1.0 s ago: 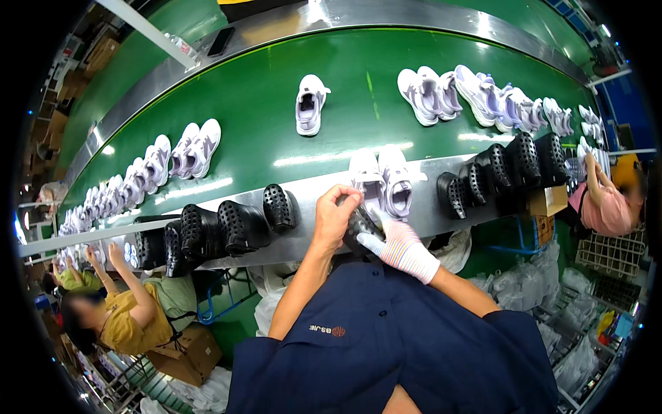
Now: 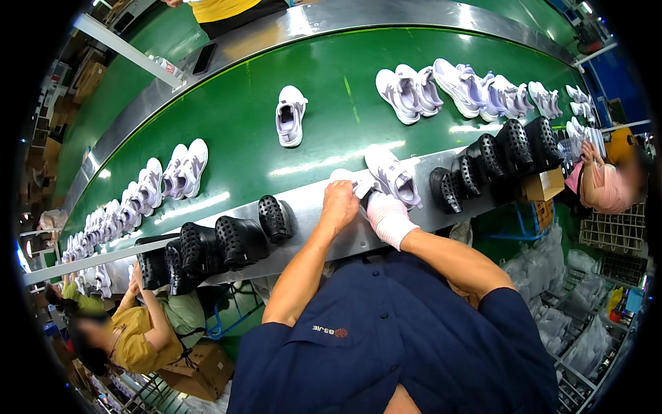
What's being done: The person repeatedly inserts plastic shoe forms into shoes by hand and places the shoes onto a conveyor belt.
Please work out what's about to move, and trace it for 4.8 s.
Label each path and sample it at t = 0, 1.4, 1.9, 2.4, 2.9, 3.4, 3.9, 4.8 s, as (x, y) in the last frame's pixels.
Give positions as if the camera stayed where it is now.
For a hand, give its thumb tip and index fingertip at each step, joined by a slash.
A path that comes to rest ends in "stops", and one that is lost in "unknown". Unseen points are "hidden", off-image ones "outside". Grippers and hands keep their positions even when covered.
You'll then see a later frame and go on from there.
white and lavender sneaker: (354, 182) (355, 190) (353, 196) (334, 169) (306, 111) stops
white and lavender sneaker: (392, 176) (392, 176) (390, 176) (360, 163) (318, 102) stops
white and lavender sneaker: (396, 96) (396, 96) (396, 96) (396, 96) (389, 92) (368, 180) (368, 187) (368, 187)
white and lavender sneaker: (418, 90) (418, 90) (418, 90) (418, 90) (410, 85) (397, 167) (394, 179) (398, 169)
black perforated plastic shoe form: (445, 190) (445, 190) (445, 190) (445, 190) (445, 190) (445, 190) (447, 190) (414, 204)
left hand: (353, 194)/(352, 186) (350, 212)/(335, 184) (349, 236)/(344, 210) (353, 200)/(348, 190) (334, 172)/(326, 162) (363, 201)/(348, 177) (369, 208)/(364, 206) (409, 180)/(396, 148)
right hand: (375, 205)/(375, 202) (366, 209)/(372, 207) (407, 198)/(420, 184) (388, 193)/(388, 185) (403, 122)/(400, 111) (381, 220)/(386, 212) (449, 211)/(465, 209) (424, 218)/(428, 222)

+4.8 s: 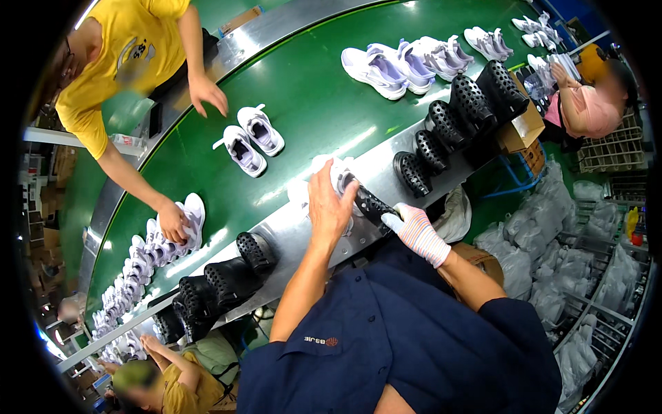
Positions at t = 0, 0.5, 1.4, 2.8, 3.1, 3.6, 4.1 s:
white and lavender sneaker: (308, 203) (308, 203) (308, 203) (308, 203) (308, 203) (321, 198) (314, 196)
white and lavender sneaker: (337, 179) (345, 173) (358, 184) (345, 187) stops
black perforated plastic shoe form: (371, 205) (367, 190) hidden hidden hidden hidden hidden
black perforated plastic shoe form: (255, 252) (255, 252) (255, 252) (304, 219) (331, 251) (360, 222) (335, 197)
left hand: (354, 185)/(328, 159) (361, 182)/(359, 181) (360, 202)/(343, 171) (301, 260)/(284, 257) (289, 237)/(291, 223) (330, 208)/(318, 208) (322, 201)/(317, 200)
right hand: (383, 217)/(392, 218) (368, 199)/(372, 194) (377, 196)/(381, 191) (295, 252)/(300, 242) (319, 266)/(330, 277) (358, 240)/(376, 231) (330, 213)/(333, 208)

